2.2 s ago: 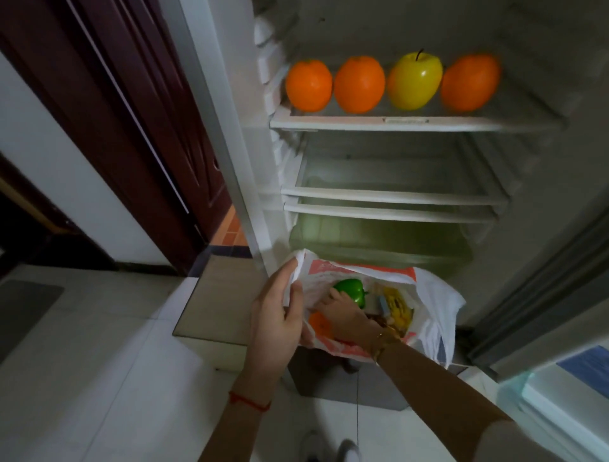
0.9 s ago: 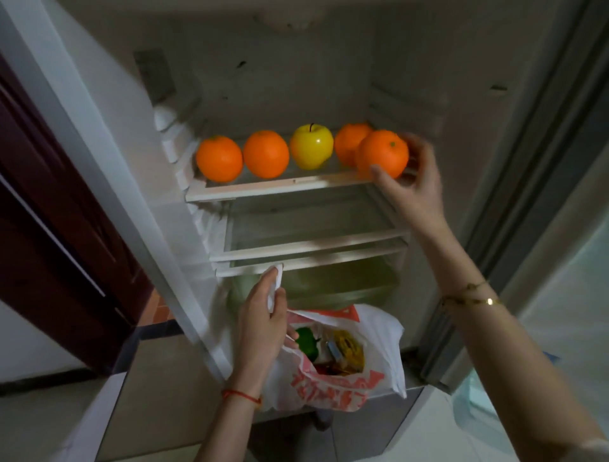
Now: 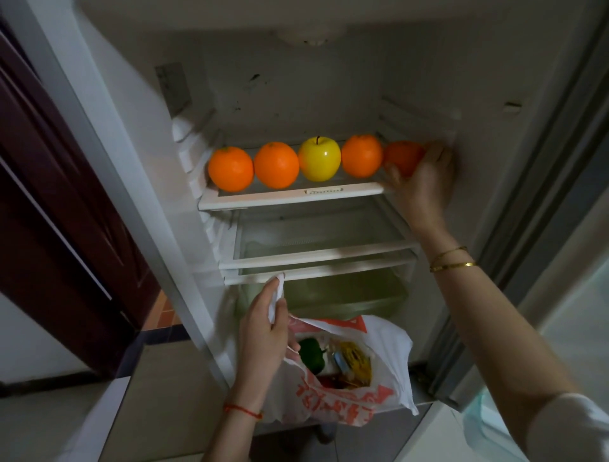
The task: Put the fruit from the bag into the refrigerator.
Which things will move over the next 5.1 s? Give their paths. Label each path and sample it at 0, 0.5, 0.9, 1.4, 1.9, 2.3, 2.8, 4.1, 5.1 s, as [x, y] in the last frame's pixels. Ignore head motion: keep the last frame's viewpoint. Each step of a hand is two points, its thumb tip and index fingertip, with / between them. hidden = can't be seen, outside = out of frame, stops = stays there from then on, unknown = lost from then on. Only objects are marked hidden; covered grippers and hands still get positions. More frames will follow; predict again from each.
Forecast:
white plastic bag with red print: [341, 371] [334, 373] [331, 373] [330, 373] [324, 362] [317, 367] [315, 364] [332, 379] [321, 369]
green bell pepper: [311, 354] [303, 367] [302, 360] [297, 357] [291, 291] [262, 226] [250, 224] stops
red bell pepper: [329, 381] [320, 394] [310, 403] [302, 400] [312, 388] [305, 383] [305, 378] [304, 391] [303, 224]
yellow potato: hidden [347, 397] [342, 404] [329, 405] [339, 391] [331, 388] [330, 385] hidden [326, 397]
blue and yellow wrapped candies: [342, 362] [341, 368] [339, 367] [337, 365] [335, 364] [328, 360] [326, 358] [331, 371] [332, 364]
yellow-gold wrapped candies: [358, 363] [357, 372] [346, 357] [346, 367] [350, 361] [343, 358] [340, 355] [348, 372] [348, 363]
left hand: [284, 301]/[278, 273] [264, 322]/[258, 292] [258, 340]/[254, 309] [253, 337]/[252, 310] [252, 319]/[245, 290] [254, 310]/[242, 281] [251, 308]/[244, 280] [253, 354]/[256, 326] [252, 318]/[256, 287]
right hand: [390, 166]/[428, 150] [318, 335]/[323, 351] [307, 359]/[320, 345] [287, 365]/[308, 349] [290, 311]/[304, 271] [257, 238]/[279, 213] [250, 237]/[270, 213] [301, 401]/[308, 361] [293, 243]/[318, 223]

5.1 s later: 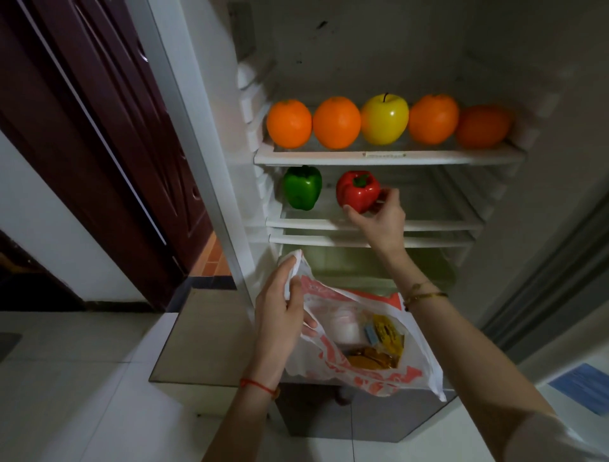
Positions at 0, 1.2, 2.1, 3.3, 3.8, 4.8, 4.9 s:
white plastic bag with red print: [360, 335] [373, 347] [375, 355] [374, 342] [381, 346] [370, 325] [369, 324]
red bell pepper: [358, 191] [342, 192] stops
yellow potato: [363, 362] [365, 372] [358, 323] [390, 198] stops
yellow-gold wrapped candies: [388, 335] [380, 330] [396, 360] [392, 337] [385, 328] [354, 307] [355, 306]
left hand: [296, 276]/[304, 246] [304, 296]/[304, 266] [315, 292]/[319, 262] [314, 278]/[314, 248] [317, 284]/[319, 254] [319, 266]/[326, 239] [320, 265]/[326, 237]
right hand: [343, 210]/[371, 193] [357, 349]/[364, 339] [358, 340]/[360, 312] [384, 209]/[422, 196] [372, 335]/[378, 335] [354, 346]/[362, 344] [358, 341]/[363, 342]

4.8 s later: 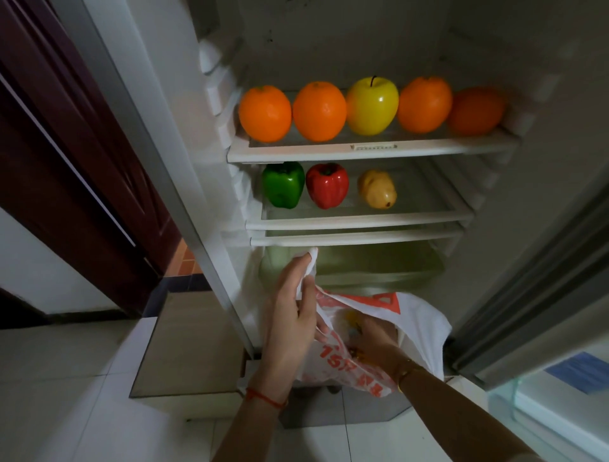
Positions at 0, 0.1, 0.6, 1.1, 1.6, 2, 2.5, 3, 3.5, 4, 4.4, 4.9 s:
white plastic bag with red print: [371, 338] [370, 337] [366, 344] [379, 368] [409, 384] [416, 375] [414, 374] [395, 373] [375, 348] [375, 353] stops
blue and yellow wrapped candies: hidden hidden [344, 319] [393, 345] [567, 422] [551, 416] [522, 408] stops
orange-gold wrapped candies: hidden hidden hidden [395, 394] hidden hidden hidden [414, 394] [387, 373] [358, 356] [366, 371] [359, 372]
yellow-gold wrapped candies: [353, 319] [353, 318] [377, 336] [403, 354] [429, 373] [436, 374] [437, 372] [426, 370] [395, 341] [398, 343] stops
left hand: [310, 275]/[317, 246] [311, 273]/[317, 245] [308, 279]/[309, 249] [356, 297]/[373, 266] [413, 309]/[415, 274] [409, 305]/[413, 270] [402, 306]/[401, 273] [364, 309]/[371, 275] [344, 324]/[356, 296] [341, 337]/[353, 310] [341, 333]/[352, 305] [335, 329]/[349, 303]
right hand: [346, 344]/[355, 341] [350, 338]/[355, 339] [337, 336]/[346, 326] [383, 345]/[400, 338] [548, 412]/[562, 435] [531, 412]/[556, 432] [526, 405]/[547, 428] [405, 337]/[396, 329] [371, 349]/[376, 338] [365, 383]/[376, 366] [359, 360]/[366, 346] [360, 378]/[364, 362]

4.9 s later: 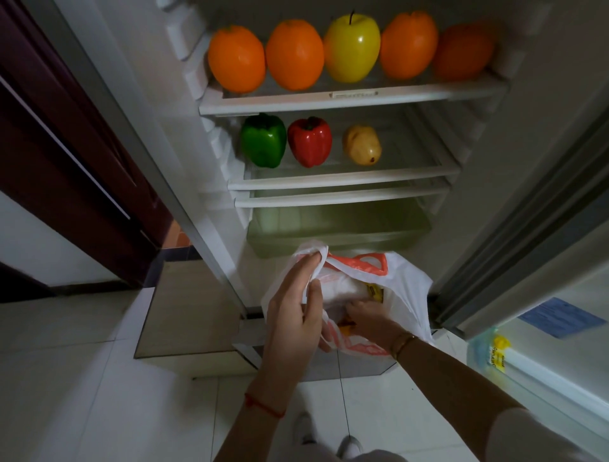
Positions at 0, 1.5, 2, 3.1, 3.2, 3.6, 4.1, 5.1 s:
white plastic bag with red print: [350, 300] [386, 326] [391, 329] [367, 313] [365, 309] [364, 297] [360, 289] [356, 286]
orange-gold wrapped candies: [346, 327] [508, 334] [519, 356] [502, 353] stops
yellow-gold wrapped candies: [375, 292] [414, 322] [420, 324] [392, 307] [373, 294] [378, 296] [376, 296] [365, 294]
left hand: [314, 280]/[326, 253] [411, 272]/[426, 239] [421, 280]/[434, 246] [357, 266]/[375, 233] [353, 265]/[368, 231] [361, 251]/[373, 219] [358, 247]/[370, 212] [346, 246]/[360, 211]
right hand: [347, 332]/[352, 318] [495, 339]/[513, 337] [511, 350]/[522, 364] [384, 301]/[382, 305] [378, 300]/[379, 296] [392, 302]/[387, 301] [378, 292]/[376, 296] [365, 301]/[366, 302]

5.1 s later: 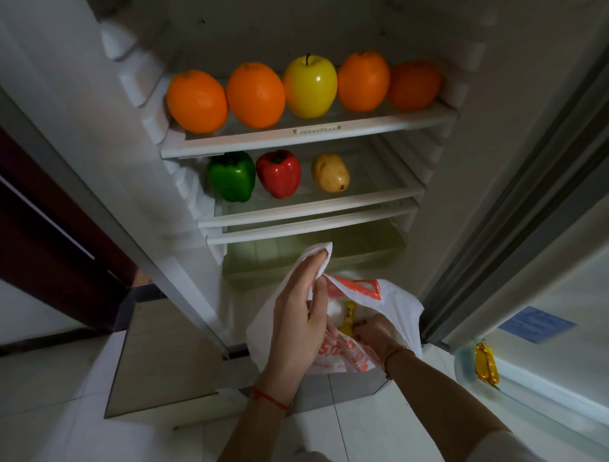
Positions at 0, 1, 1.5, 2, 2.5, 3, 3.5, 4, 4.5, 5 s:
yellow-gold wrapped candies: [349, 319] [352, 318] [347, 314] [341, 312] [334, 313] [330, 318] [328, 319] [326, 317] [328, 307] [337, 310]
left hand: [324, 279]/[334, 244] [323, 277]/[329, 241] [323, 274]/[328, 239] [320, 278]/[327, 243] [312, 278]/[316, 245] [307, 283]/[313, 249] [305, 287]/[312, 254] [304, 285]/[311, 252] [304, 281]/[308, 248] [319, 281]/[328, 247]
right hand: [350, 326]/[351, 327] [354, 295]/[354, 298] [342, 315]/[354, 303] [347, 319]/[353, 306] [323, 312]/[328, 298] [325, 317]/[332, 297] [326, 315]/[329, 306] [321, 319]/[323, 301] [318, 307]/[328, 302] [336, 321]/[341, 314]

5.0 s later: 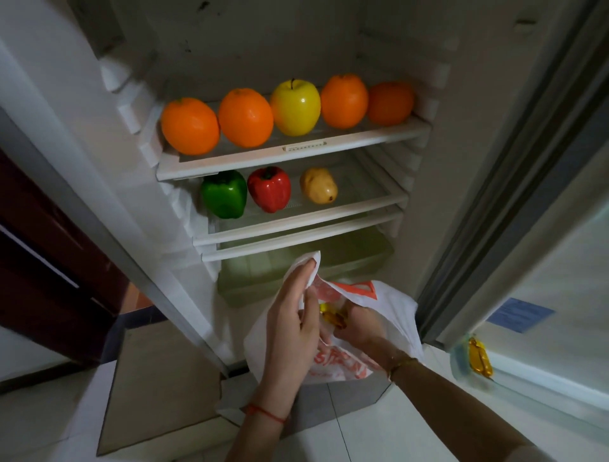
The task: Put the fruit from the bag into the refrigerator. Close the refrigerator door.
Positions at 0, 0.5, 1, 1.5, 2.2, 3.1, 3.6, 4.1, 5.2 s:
white plastic bag with red print: [333, 331] [374, 348] [398, 365] [410, 375] [332, 419] outside [70, 406] [128, 357] [66, 417]
yellow-gold wrapped candies: [332, 316] [452, 337] [489, 356] [497, 360] [493, 366] hidden hidden hidden hidden
left hand: [314, 287]/[320, 253] [390, 295]/[396, 257] [400, 304]/[409, 267] [396, 309]/[403, 273] [247, 402]/[228, 356] outside outside [121, 387]/[123, 391] [37, 436]/[45, 400]
right hand: [333, 328]/[337, 320] [442, 352]/[449, 350] [475, 357]/[489, 372] [481, 342]/[497, 357] [397, 346]/[402, 346] [94, 374]/[95, 391] [108, 316]/[117, 325] [158, 325]/[161, 311] [131, 424]/[151, 378]

